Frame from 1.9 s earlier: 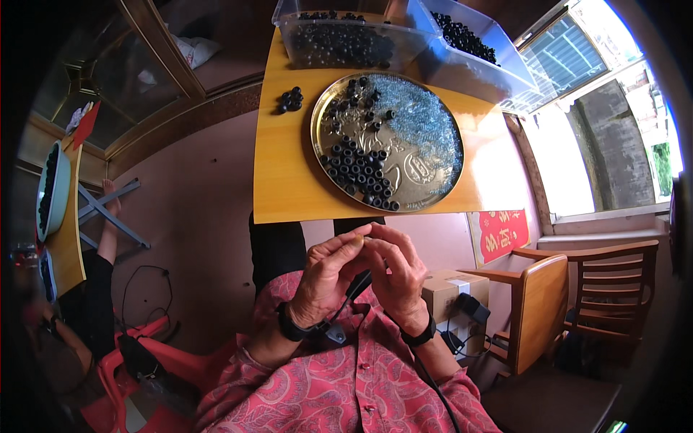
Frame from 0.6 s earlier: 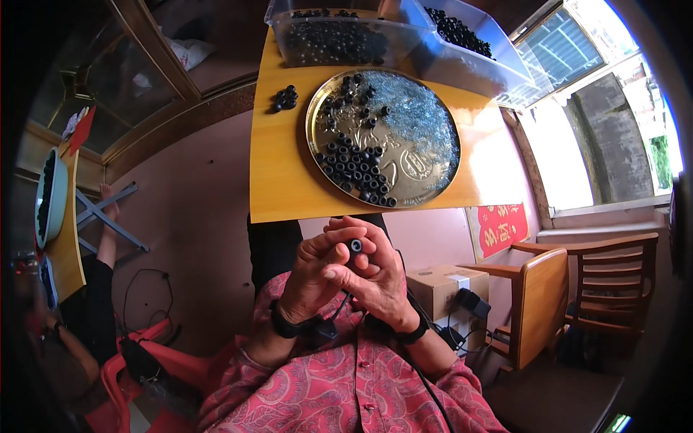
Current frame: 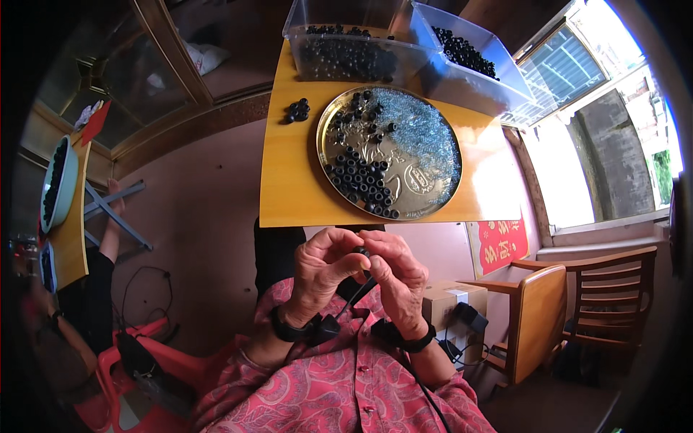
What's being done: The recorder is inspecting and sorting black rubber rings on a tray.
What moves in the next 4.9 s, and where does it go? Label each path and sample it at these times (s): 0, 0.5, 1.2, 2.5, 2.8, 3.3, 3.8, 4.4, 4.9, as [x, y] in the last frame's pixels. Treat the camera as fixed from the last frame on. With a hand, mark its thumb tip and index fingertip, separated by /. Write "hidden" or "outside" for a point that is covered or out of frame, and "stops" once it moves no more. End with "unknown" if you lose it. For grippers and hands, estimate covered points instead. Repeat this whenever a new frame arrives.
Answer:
black rubber ring: [361, 250] [375, 256] [371, 235] hidden hidden hidden hidden hidden hidden
left hand: [360, 259]/[362, 237] [384, 271]/[384, 242] [378, 242]/[381, 223] [365, 107]/[375, 105] [347, 103]/[361, 102] [364, 102]/[368, 100] [375, 107]/[372, 105] [377, 115]/[369, 111] [369, 104]/[364, 102]
right hand: [372, 261]/[370, 240] [391, 256]/[383, 254] [392, 250]/[385, 252] [399, 248]/[392, 252] [400, 248]/[395, 251] [396, 246]/[391, 251] [395, 247]/[390, 252] stops

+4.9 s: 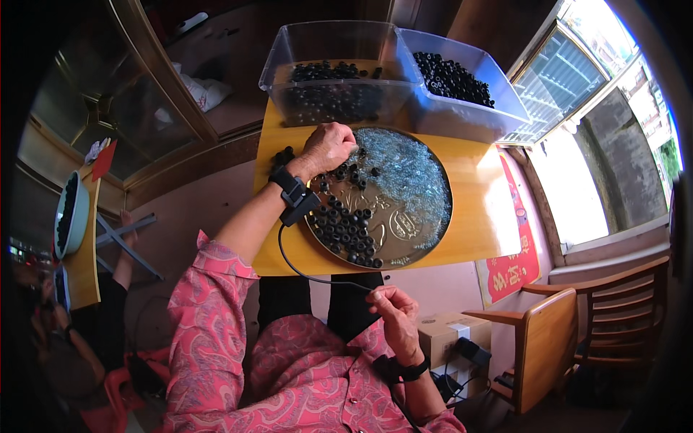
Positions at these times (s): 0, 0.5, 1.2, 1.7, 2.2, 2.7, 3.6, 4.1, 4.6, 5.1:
small black plug insert: hidden hidden hidden hidden [330, 225] [351, 270] [384, 281] [384, 280] [386, 281] [399, 280]
left hand: [355, 146]/[350, 144] [368, 157]/[360, 154] [339, 148]/[343, 146] [316, 183]/[326, 174] [317, 221]/[330, 221] [340, 265]/[353, 261] [378, 271]/[381, 258] [380, 265]/[379, 261] [395, 235]/[398, 231] [398, 243]/[397, 253]
right hand: [378, 295]/[373, 297] [379, 295]/[374, 298] [379, 295]/[374, 298] [372, 296]/[370, 299] [373, 290]/[373, 285] [371, 289]/[372, 277] [396, 293]/[395, 287] [391, 292]/[391, 282] [402, 291]/[399, 282] [407, 285]/[406, 274]

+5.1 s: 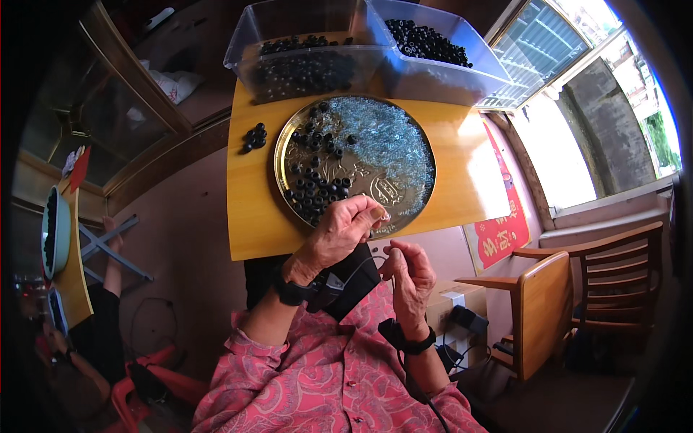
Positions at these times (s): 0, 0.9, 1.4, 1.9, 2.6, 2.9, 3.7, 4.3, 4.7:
black rubber ring: hidden hidden hidden [360, 233] [354, 249] [358, 252] [349, 254] [343, 255] [337, 256]
small black plug insert: [387, 250] [373, 254] [370, 253] [372, 254] [362, 256] hidden hidden hidden hidden
left hand: [382, 210]/[382, 221] [371, 237]/[369, 228] [373, 240]/[368, 235] [351, 224]/[361, 225] [340, 243]/[354, 238] [345, 248]/[357, 243] [337, 246]/[350, 244] [338, 254]/[349, 247] [321, 253]/[335, 244]
right hand: [395, 254]/[393, 243] [378, 269]/[379, 261] [379, 268]/[381, 260] [378, 262]/[380, 252] [368, 264]/[370, 253] [364, 265]/[368, 255] [361, 268]/[358, 257] [357, 269]/[353, 260] [351, 275]/[353, 253]

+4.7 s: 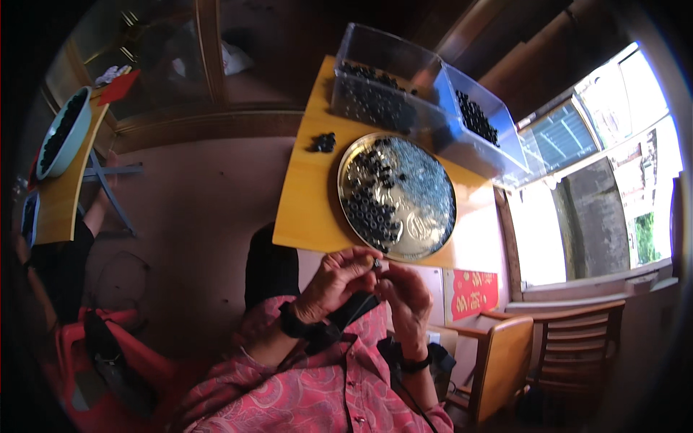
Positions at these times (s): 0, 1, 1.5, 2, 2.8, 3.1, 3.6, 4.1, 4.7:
black rubber ring: [378, 264] [381, 274] [381, 278] [381, 277] [382, 278] [382, 278] [384, 280] [384, 283] [382, 286]
left hand: [367, 258]/[379, 254] [373, 268]/[385, 265] [372, 271]/[385, 270] [372, 269]/[385, 267] [373, 270]/[385, 268] [375, 271]/[386, 268] [375, 276]/[385, 269] [376, 279]/[384, 273] [379, 284]/[383, 277]
right hand: [384, 284]/[390, 265] [387, 285]/[391, 274] [391, 285]/[393, 275] [388, 285]/[392, 272] [391, 284]/[392, 274] [390, 284]/[392, 276] [389, 286]/[393, 281] stops

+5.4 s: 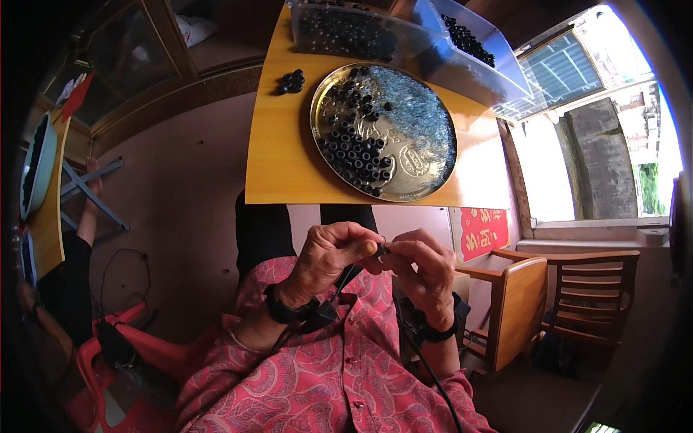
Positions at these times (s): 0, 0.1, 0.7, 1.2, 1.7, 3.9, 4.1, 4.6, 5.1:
black rubber ring: [380, 249] [381, 250] [378, 246] [376, 245] [383, 241] [357, 231] [358, 233] [359, 236] [366, 241]
left hand: [371, 243]/[379, 240] [373, 244]/[380, 241] [370, 244]/[379, 237] [368, 244]/[379, 239] [372, 250]/[379, 244] [348, 219]/[353, 224] [349, 221]/[352, 227] [348, 224]/[367, 216] [359, 242]/[373, 231]
right hand: [388, 258]/[392, 248] [389, 258]/[391, 248] [386, 254]/[386, 247] [374, 259]/[382, 251] [366, 263]/[379, 256] [359, 243]/[366, 227] [361, 244]/[367, 228] [363, 248]/[375, 224] [350, 243]/[354, 222]

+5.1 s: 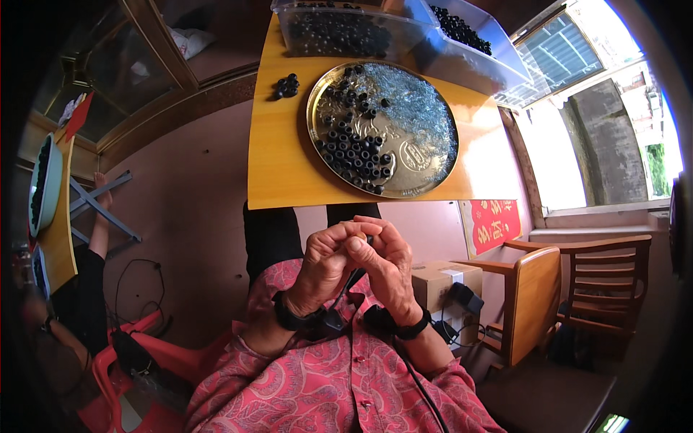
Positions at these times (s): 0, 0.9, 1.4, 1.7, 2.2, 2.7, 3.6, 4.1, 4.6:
round gold metal tray: [382, 130] [382, 130] [382, 130] [382, 130] [382, 130] [382, 130] [382, 128] [398, 138] [410, 143]
left hand: [361, 241]/[374, 229] [372, 248]/[367, 223] [386, 258]/[385, 227] [383, 238]/[387, 215] outside/[349, 1] [311, 93]/[306, 92] [330, 165]/[318, 145] [336, 154]/[323, 135] [348, 150]/[334, 126]
right hand: [352, 243]/[356, 221] [375, 237]/[366, 235] [387, 236]/[384, 235] [388, 238]/[385, 237] [390, 238]/[386, 237] [393, 229]/[396, 220] [386, 194]/[389, 179] [375, 198]/[377, 188] [387, 194]/[408, 161]

